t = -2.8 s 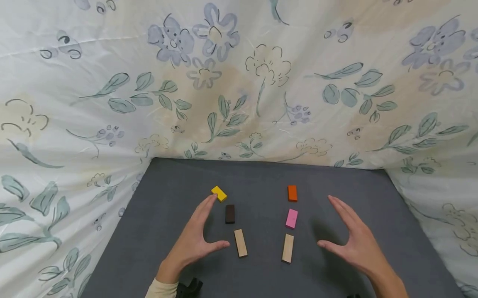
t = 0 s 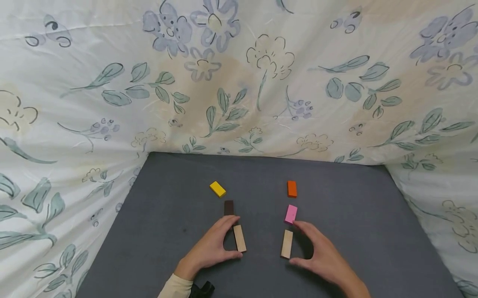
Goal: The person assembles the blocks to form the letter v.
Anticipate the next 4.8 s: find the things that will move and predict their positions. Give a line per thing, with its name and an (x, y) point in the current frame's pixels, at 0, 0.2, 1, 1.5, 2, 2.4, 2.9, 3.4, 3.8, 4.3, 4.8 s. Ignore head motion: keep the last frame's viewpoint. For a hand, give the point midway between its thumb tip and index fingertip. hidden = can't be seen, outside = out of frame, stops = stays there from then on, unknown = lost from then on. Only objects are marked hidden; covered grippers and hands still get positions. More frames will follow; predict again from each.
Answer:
natural wood block: (240, 238) (240, 238) (240, 238) (240, 238) (242, 237) (246, 236) (250, 236) (253, 236) stops
natural wood block: (287, 244) (287, 244) (287, 243) (287, 243) (286, 241) (283, 238) (277, 236) (272, 236) stops
left hand: (243, 236) (244, 237) (244, 238) (245, 237) (246, 237) (250, 236) (254, 236) (257, 236) stops
right hand: (292, 242) (291, 243) (289, 245) (289, 245) (288, 243) (285, 240) (278, 238) (274, 239) stops

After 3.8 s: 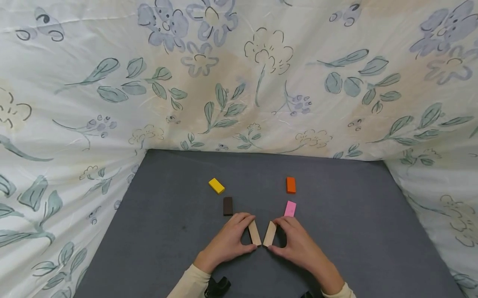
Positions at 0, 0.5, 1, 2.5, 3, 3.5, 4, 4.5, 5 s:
left hand: (258, 232) (259, 233) (258, 233) (273, 266) stops
right hand: (271, 237) (271, 237) (271, 237) (302, 209) (298, 210) (295, 211) stops

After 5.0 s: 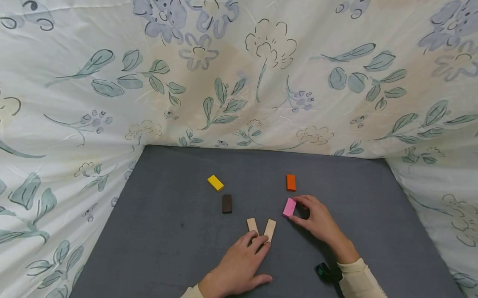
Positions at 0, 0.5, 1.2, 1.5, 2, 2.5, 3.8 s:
pink block: (289, 207) (287, 206) (281, 207) (279, 209) (276, 210) stops
right hand: (293, 209) (291, 209) (285, 210) (282, 212) stops

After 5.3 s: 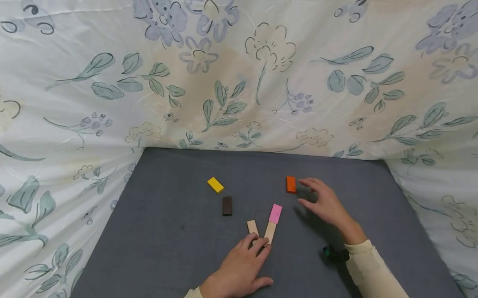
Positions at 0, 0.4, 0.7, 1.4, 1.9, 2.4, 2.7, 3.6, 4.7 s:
right hand: (301, 192) (302, 190) (302, 187) (300, 184) (298, 184) (296, 185) (296, 184) (296, 185) (294, 188)

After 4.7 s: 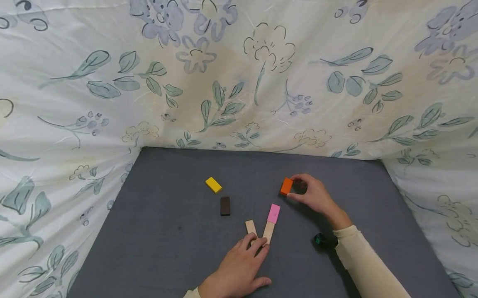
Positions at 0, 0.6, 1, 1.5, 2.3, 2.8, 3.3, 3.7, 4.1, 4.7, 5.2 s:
orange block: (286, 186) (282, 188) (281, 191) (279, 194) stops
right hand: (292, 188) (288, 190) (287, 192) (284, 196) (282, 199) (283, 199) (284, 196) (286, 194) (291, 193) (289, 210) (281, 224)

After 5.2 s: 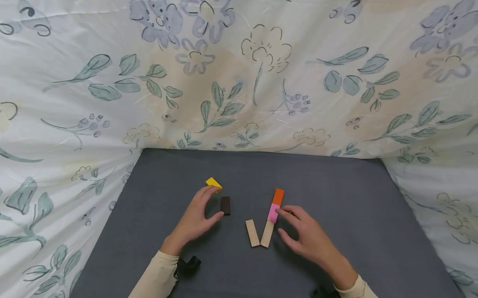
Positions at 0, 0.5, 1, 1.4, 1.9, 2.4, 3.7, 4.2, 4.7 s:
right hand: (280, 222) (273, 232) (266, 243) (262, 250) stops

